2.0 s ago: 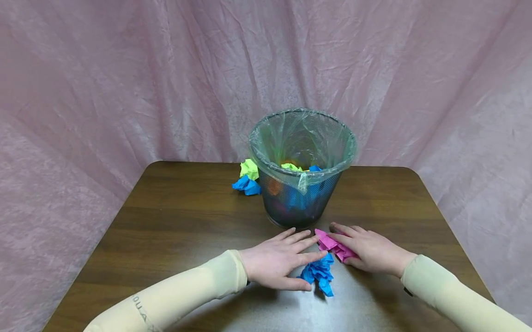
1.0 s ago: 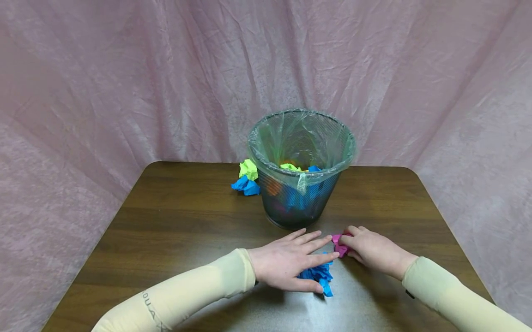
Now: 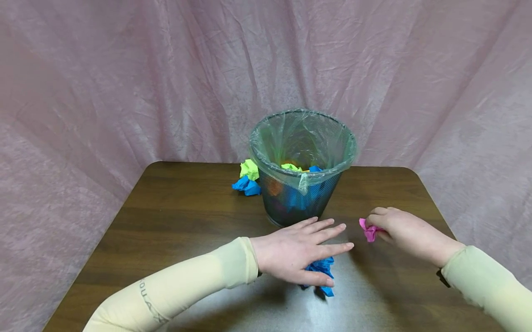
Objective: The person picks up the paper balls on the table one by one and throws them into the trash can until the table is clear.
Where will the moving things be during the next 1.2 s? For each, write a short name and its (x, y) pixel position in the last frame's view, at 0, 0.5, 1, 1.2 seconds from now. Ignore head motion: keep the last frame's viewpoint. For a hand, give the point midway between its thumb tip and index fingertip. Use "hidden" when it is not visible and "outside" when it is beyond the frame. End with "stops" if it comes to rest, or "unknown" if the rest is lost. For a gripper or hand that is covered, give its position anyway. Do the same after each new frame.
pink crumpled paper ball: (369, 230) (384, 212) (400, 181) (399, 163)
right hand: (368, 235) (383, 217) (397, 186) (398, 168)

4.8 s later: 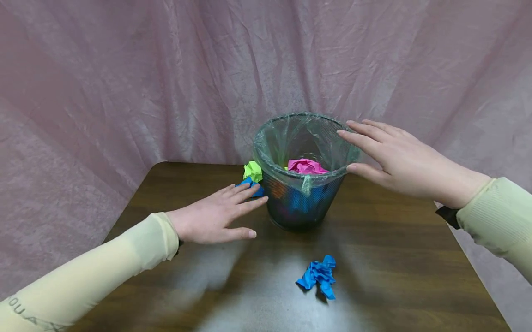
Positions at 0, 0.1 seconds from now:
left hand: (259, 215) (265, 224)

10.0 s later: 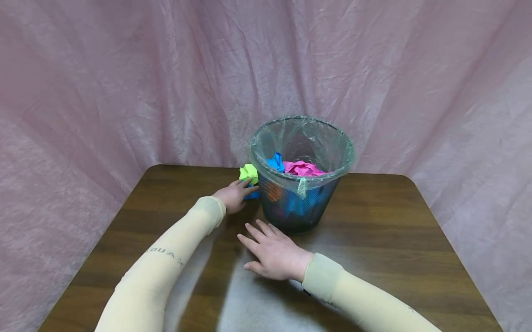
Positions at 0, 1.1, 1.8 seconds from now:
blue crumpled paper ball: (252, 194) (230, 212) (205, 200)
left hand: (251, 195) (228, 209) (206, 201)
right hand: (239, 250) (236, 250) (218, 250)

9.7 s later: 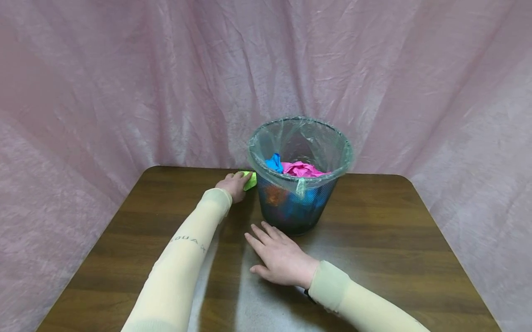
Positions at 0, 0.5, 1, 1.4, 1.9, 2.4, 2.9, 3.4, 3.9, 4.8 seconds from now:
neon green crumpled paper ball: (249, 180) (243, 185) (233, 194) (230, 208) (230, 225) (247, 243) (266, 253) (282, 259) (281, 256) (280, 261)
left hand: (246, 182) (236, 189) (225, 197) (222, 212) (222, 230) (238, 247) (259, 255) (274, 260) (274, 258) (272, 266)
right hand: (246, 250) (237, 243) unknown

